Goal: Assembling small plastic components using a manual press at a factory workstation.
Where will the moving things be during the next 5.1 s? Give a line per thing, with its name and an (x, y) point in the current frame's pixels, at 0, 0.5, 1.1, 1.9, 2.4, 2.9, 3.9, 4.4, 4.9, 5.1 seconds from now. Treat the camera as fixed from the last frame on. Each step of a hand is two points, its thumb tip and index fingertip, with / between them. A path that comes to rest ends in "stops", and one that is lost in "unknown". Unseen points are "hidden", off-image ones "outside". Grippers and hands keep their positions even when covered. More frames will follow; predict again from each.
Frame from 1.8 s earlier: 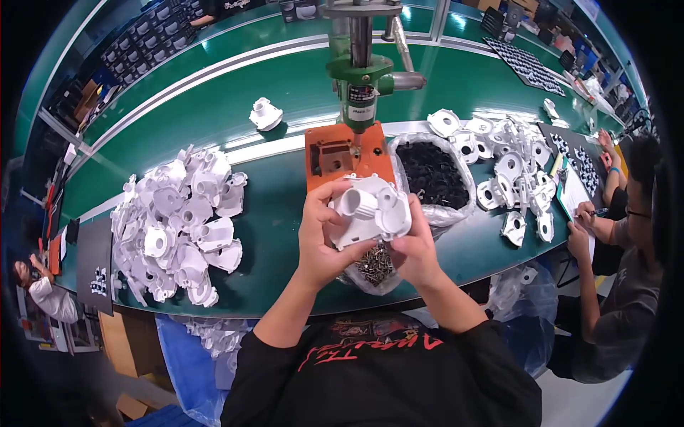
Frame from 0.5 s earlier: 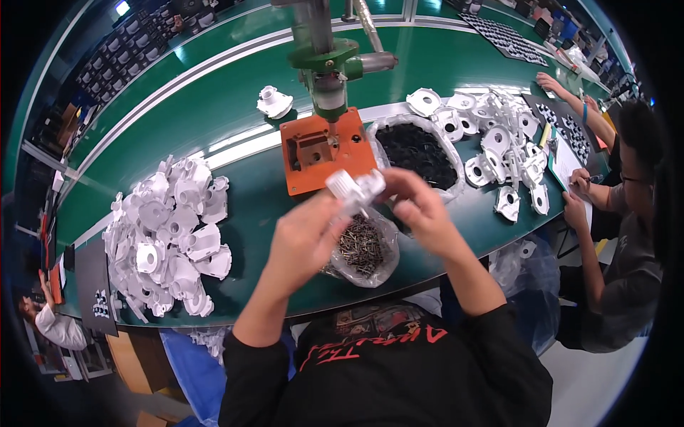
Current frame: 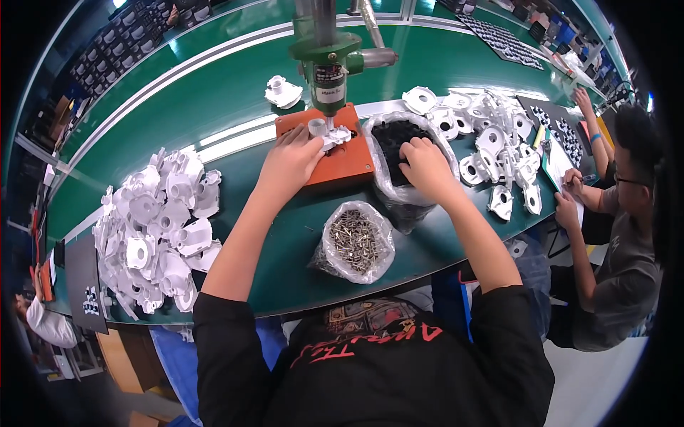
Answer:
small black plastic clip: hidden (362, 131) (334, 132) stops
right hand: (403, 164)/(405, 156) (368, 133)/(370, 126) (338, 136)/(337, 130) (363, 225)/(357, 219) (350, 232)/(346, 223) (352, 229)/(344, 221) (340, 224)/(340, 220) (350, 221)/(350, 216) (357, 219)/(352, 213) (354, 224)/(340, 222)

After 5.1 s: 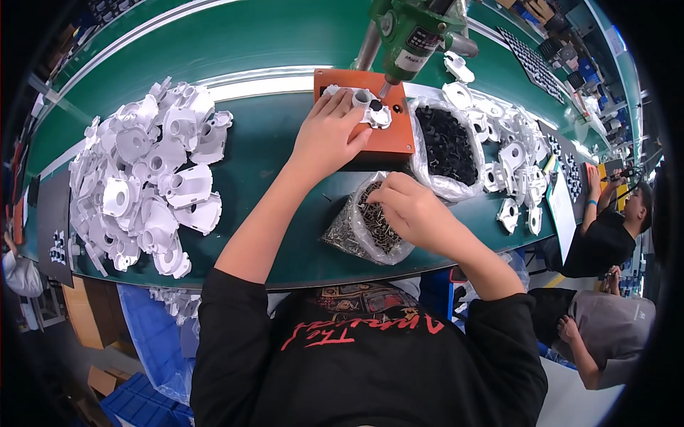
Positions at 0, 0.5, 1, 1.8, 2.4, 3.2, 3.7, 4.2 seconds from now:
white plastic housing assembly: (363, 107) (363, 107) (363, 106) (359, 106) (356, 102) (379, 99) (380, 101) (333, 67)
metal press lever: hidden hidden hidden hidden (480, 1) (475, 114) (494, 13) (470, 13)
small metal pin: (369, 201) (418, 142) (387, 99) (375, 102) (374, 102) hidden hidden hidden
left hand: (363, 130)/(357, 108) (362, 130)/(356, 109) (363, 130)/(356, 110) (364, 130)/(355, 110) (363, 130)/(354, 112) (359, 131)/(354, 116) (363, 117)/(349, 88) (335, 79)/(319, 63)
right hand: (387, 203)/(373, 198) (429, 147)/(417, 148) (391, 93)/(390, 91) (391, 112)/(382, 101) outside (447, 246)/(474, 231) outside (442, 92)/(445, 78)

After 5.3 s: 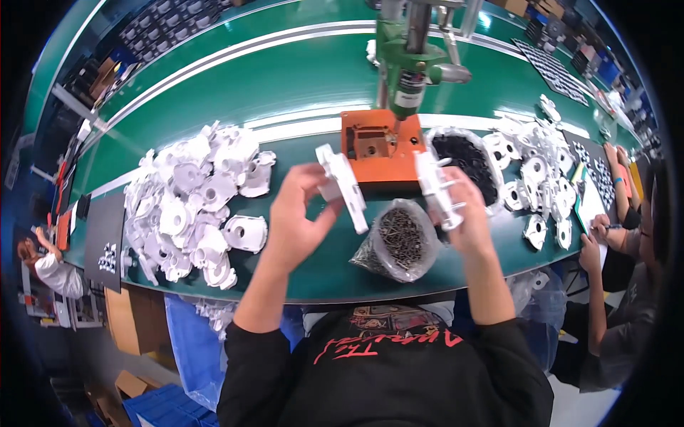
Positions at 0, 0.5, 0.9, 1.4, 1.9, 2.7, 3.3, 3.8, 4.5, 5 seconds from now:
white plastic housing with tube: (342, 188) (388, 200) (385, 194) (380, 139) stops
white plastic cover plate: (437, 190) (408, 212) (395, 201) hidden hidden hidden hidden hidden hidden hidden
small black plastic clip: hidden hidden hidden (485, 186) (478, 199) (430, 151) (395, 136) stops
left hand: (334, 202)/(319, 179) (386, 219)/(385, 197) (387, 217)/(370, 177) (362, 152)/(368, 143) (376, 154)/(373, 147) (384, 160)/(376, 145) stops
right hand: (452, 173)/(434, 172) (415, 202)/(393, 198) (402, 209)/(409, 184) (484, 187)/(487, 180) (477, 205)/(479, 199) (439, 151)/(439, 146) (401, 139)/(404, 135) (400, 142)/(401, 134) (487, 200)/(487, 194) (481, 202)/(482, 195)

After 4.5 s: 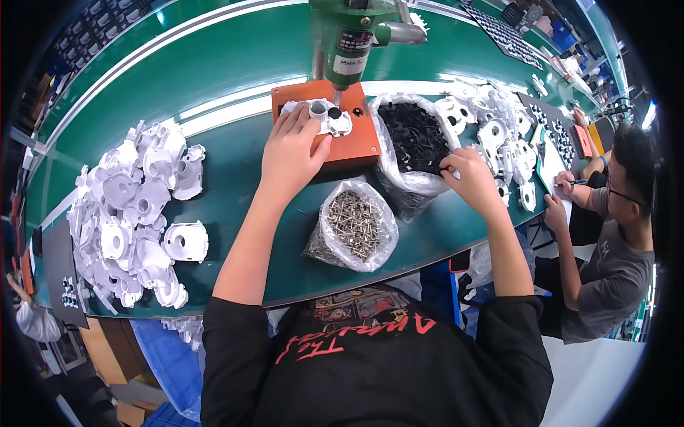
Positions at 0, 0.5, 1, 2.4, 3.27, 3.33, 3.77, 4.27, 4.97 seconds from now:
right hand: (445, 170)/(444, 164) (438, 172)/(438, 165) (435, 162)/(434, 159) (349, 221)/(347, 215) (340, 104)/(344, 101) (340, 104)/(343, 102) (341, 108)/(345, 104) (340, 111)/(345, 104) (385, 103)/(381, 82)

